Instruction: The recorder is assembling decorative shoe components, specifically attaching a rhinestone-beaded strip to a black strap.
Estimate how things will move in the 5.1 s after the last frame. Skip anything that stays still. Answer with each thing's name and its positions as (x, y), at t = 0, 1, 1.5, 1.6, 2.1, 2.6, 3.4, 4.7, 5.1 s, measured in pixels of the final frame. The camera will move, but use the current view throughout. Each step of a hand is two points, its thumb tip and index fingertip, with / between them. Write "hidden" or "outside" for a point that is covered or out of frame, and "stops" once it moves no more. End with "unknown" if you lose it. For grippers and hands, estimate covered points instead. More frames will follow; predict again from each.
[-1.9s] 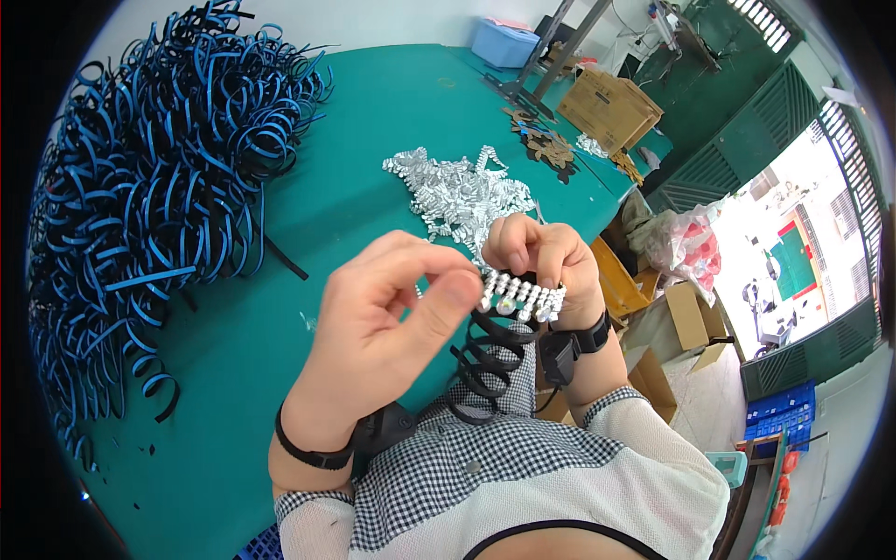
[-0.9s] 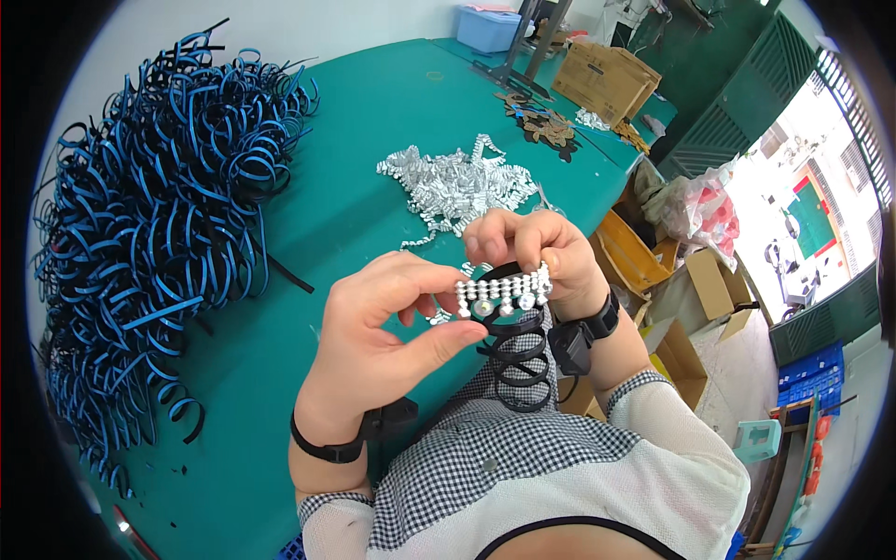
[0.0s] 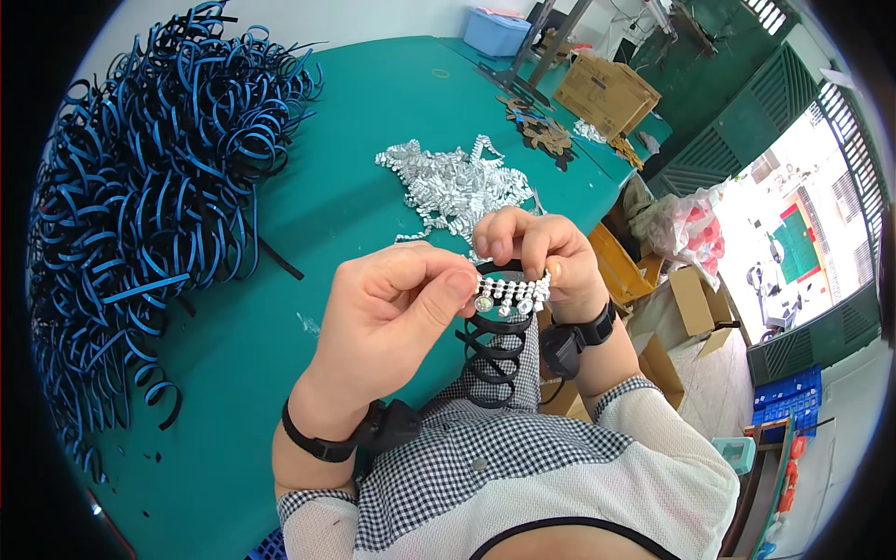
black coiled strap: (496, 346) (499, 347) (484, 323) (483, 327) (442, 321) (419, 314) hidden (185, 301) (212, 359)
silver rhinestone-beaded strip: (510, 293) (489, 305) (452, 281) (446, 284) (445, 305) (431, 296) (284, 346) (366, 304) (333, 322)
left hand: (470, 281)/(476, 278) (468, 316)/(455, 315) (472, 296)/(473, 247) (479, 295)/(480, 249) (415, 322)/(414, 287) (397, 341)/(397, 296) unknown
right hand: (558, 277)/(534, 287) (515, 290)/(498, 293) (469, 286)/(467, 283) (467, 290)/(463, 283) (463, 264)/(433, 270) (476, 263)/(442, 258) (410, 253)/(380, 217) (565, 292)/(572, 294) (536, 217)/(538, 211)

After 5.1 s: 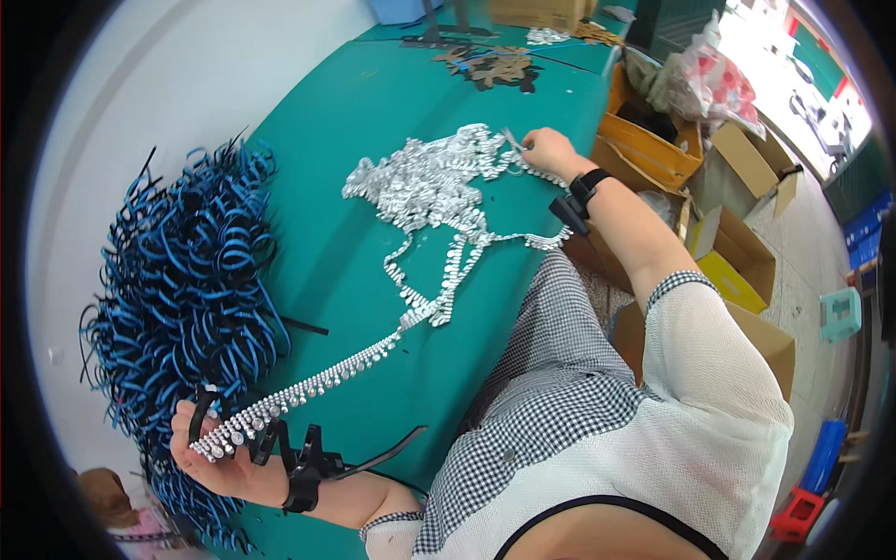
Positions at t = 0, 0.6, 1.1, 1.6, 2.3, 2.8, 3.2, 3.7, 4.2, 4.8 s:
black coiled strap: (259, 440) (267, 462) (248, 486) (315, 440) (394, 438) (397, 388) (400, 402) (408, 412) (419, 416) (421, 413)
silver rhinestone-beaded strip: (336, 374) (331, 410) (388, 430) (443, 398) (391, 415) (419, 402) (431, 405) (433, 413) (436, 417) (438, 418)
small silver scissors: (517, 146) (529, 124) stops
left hand: (190, 457)/(202, 433) (201, 470)/(221, 461) (183, 493)/(191, 476) (248, 448)/(258, 426) (359, 433)/(342, 411) (389, 422)/(363, 397) (414, 453)/(381, 422) (418, 474)/(386, 444) (418, 480)/(400, 451) (423, 476)/(407, 436)
right hand: (527, 155)/(527, 146) (447, 232)/(429, 216) (500, 364)/(493, 358) (567, 314)/(560, 290) (438, 406)/(416, 397) (485, 390)/(488, 376) (490, 360)/(492, 350) (473, 362)/(470, 352) (455, 367)/(452, 359) (434, 380)/(406, 374)

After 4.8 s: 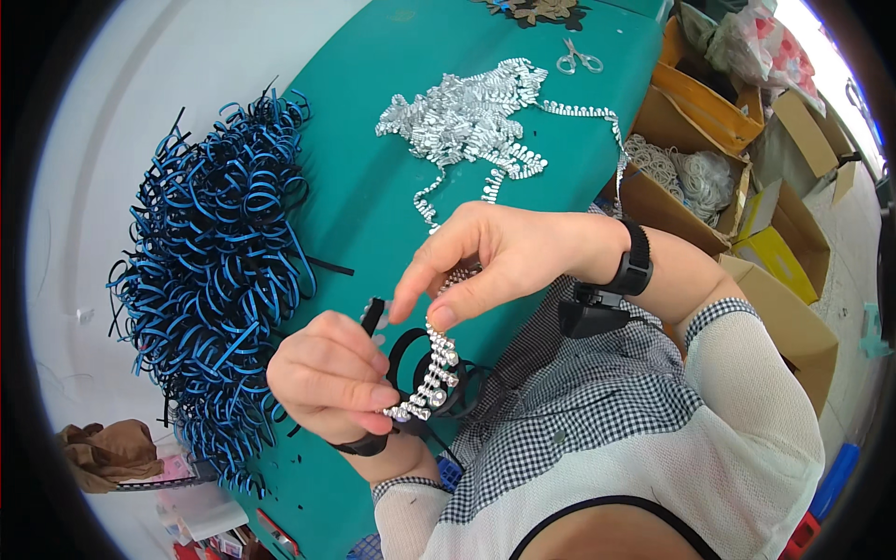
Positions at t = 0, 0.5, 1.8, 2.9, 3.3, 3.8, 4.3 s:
black coiled strap: (417, 367) (423, 313) (414, 288) (419, 342) (434, 359) (449, 371) (441, 331)
silver rhinestone-beaded strip: (437, 375) (391, 282) (431, 322) (433, 337) (433, 354) (427, 365) (415, 318)
left hand: (408, 442)/(394, 392) (334, 289)/(343, 250) (400, 323)/(377, 293) (413, 417)/(384, 366) (395, 445)/(376, 396) (361, 402)/(373, 380) (348, 335)/(381, 327)
right hand: (438, 328)/(408, 319) (426, 264)/(420, 263) (517, 342)/(513, 320) (496, 275)/(495, 262) (470, 294)/(463, 287) (444, 311)/(418, 314) (440, 258)/(404, 264)

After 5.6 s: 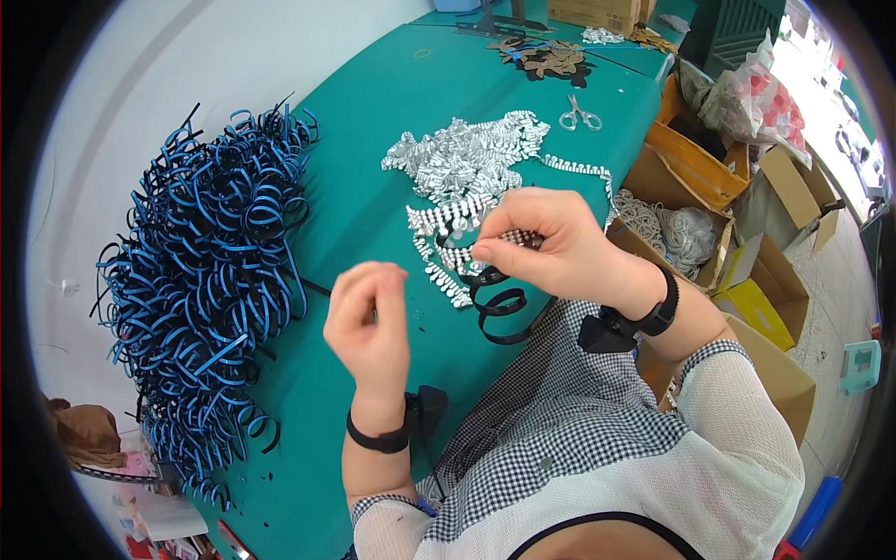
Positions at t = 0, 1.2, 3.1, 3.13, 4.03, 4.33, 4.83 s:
black coiled strap: (490, 291) (435, 315) (429, 328) (429, 329) (456, 367) (445, 362) (423, 348)
silver rhinestone-beaded strip: (459, 252) (463, 324) (459, 345) (458, 343) (430, 350) (424, 347) (412, 316)
left hand: (399, 278)/(395, 261) (418, 333)/(401, 303) (416, 372)/(397, 340) (417, 374)/(395, 341) (399, 404)/(374, 331) (389, 343)/(373, 298) (347, 320)/(394, 302)
right hand: (484, 257)/(487, 252) (541, 328)/(562, 304) (524, 335)/(523, 321) (523, 330)/(521, 317) (462, 320)/(444, 311) (451, 309)/(427, 295) (445, 293)/(436, 289)

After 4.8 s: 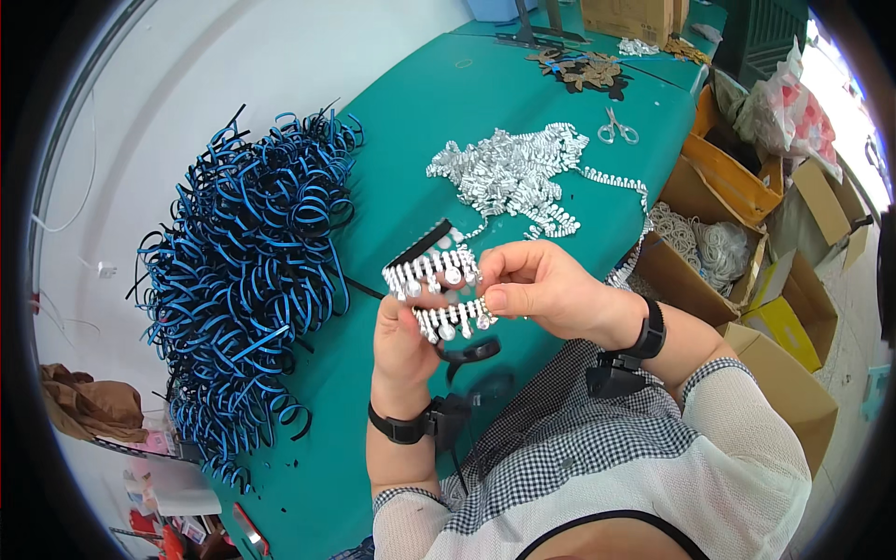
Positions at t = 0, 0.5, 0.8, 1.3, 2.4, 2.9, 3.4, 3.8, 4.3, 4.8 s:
black coiled strap: (462, 347) (460, 324) (530, 292) (519, 308) (510, 307) (504, 310) (507, 325) (513, 325) (524, 346) (506, 353)
silver rhinestone-beaded strip: (454, 316) (448, 289) (498, 267) (483, 260) (523, 320) (524, 314) (530, 333) (539, 341) (522, 352) (499, 342)
left hand: (392, 317)/(437, 303) (400, 278)/(450, 232) (432, 298)/(465, 283) (496, 313)/(492, 278) (480, 321)/(484, 296) (479, 342)/(474, 308) (478, 356)/(462, 341) (492, 365)/(457, 352) (488, 377)/(442, 355) (450, 341)/(423, 332)
right hand: (486, 297)/(477, 292) (483, 275)/(471, 283) (524, 236)/(520, 247) (506, 285)/(504, 276) (575, 340)/(575, 321) (589, 286)/(596, 276) (586, 307)/(590, 300) (586, 311)/(583, 306) (554, 325)/(549, 323) (533, 316)/(515, 308)

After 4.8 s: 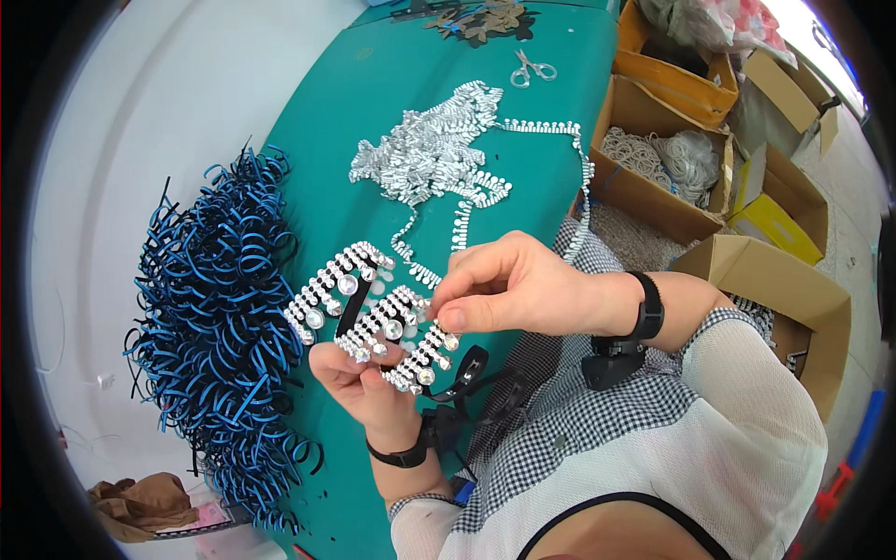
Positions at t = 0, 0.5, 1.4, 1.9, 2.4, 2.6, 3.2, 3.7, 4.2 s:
black coiled strap: (434, 367) (433, 332) (449, 321) (435, 313) (413, 302) (429, 313) (440, 309) (437, 320) (424, 334)
silver rhinestone-beaded strip: (423, 357) (407, 325) (402, 281) (398, 281) (436, 310) (439, 317) (453, 329) (450, 315) (453, 346)
left hand: (372, 371)/(354, 363) (374, 321)/(359, 313) (424, 308)/(396, 295) (430, 327)/(398, 292) (433, 334)/(412, 318) (435, 336)/(417, 323) (427, 328)/(410, 314) (426, 350)/(405, 330) (428, 384)/(407, 365)
right hand: (447, 324)/(430, 317) (439, 319)/(440, 312) (427, 299)/(425, 288) (429, 307)/(429, 291) (442, 329)/(429, 303) (462, 333)/(451, 301) (509, 330)/(521, 312) (493, 276)/(503, 259) (483, 304)/(487, 294)

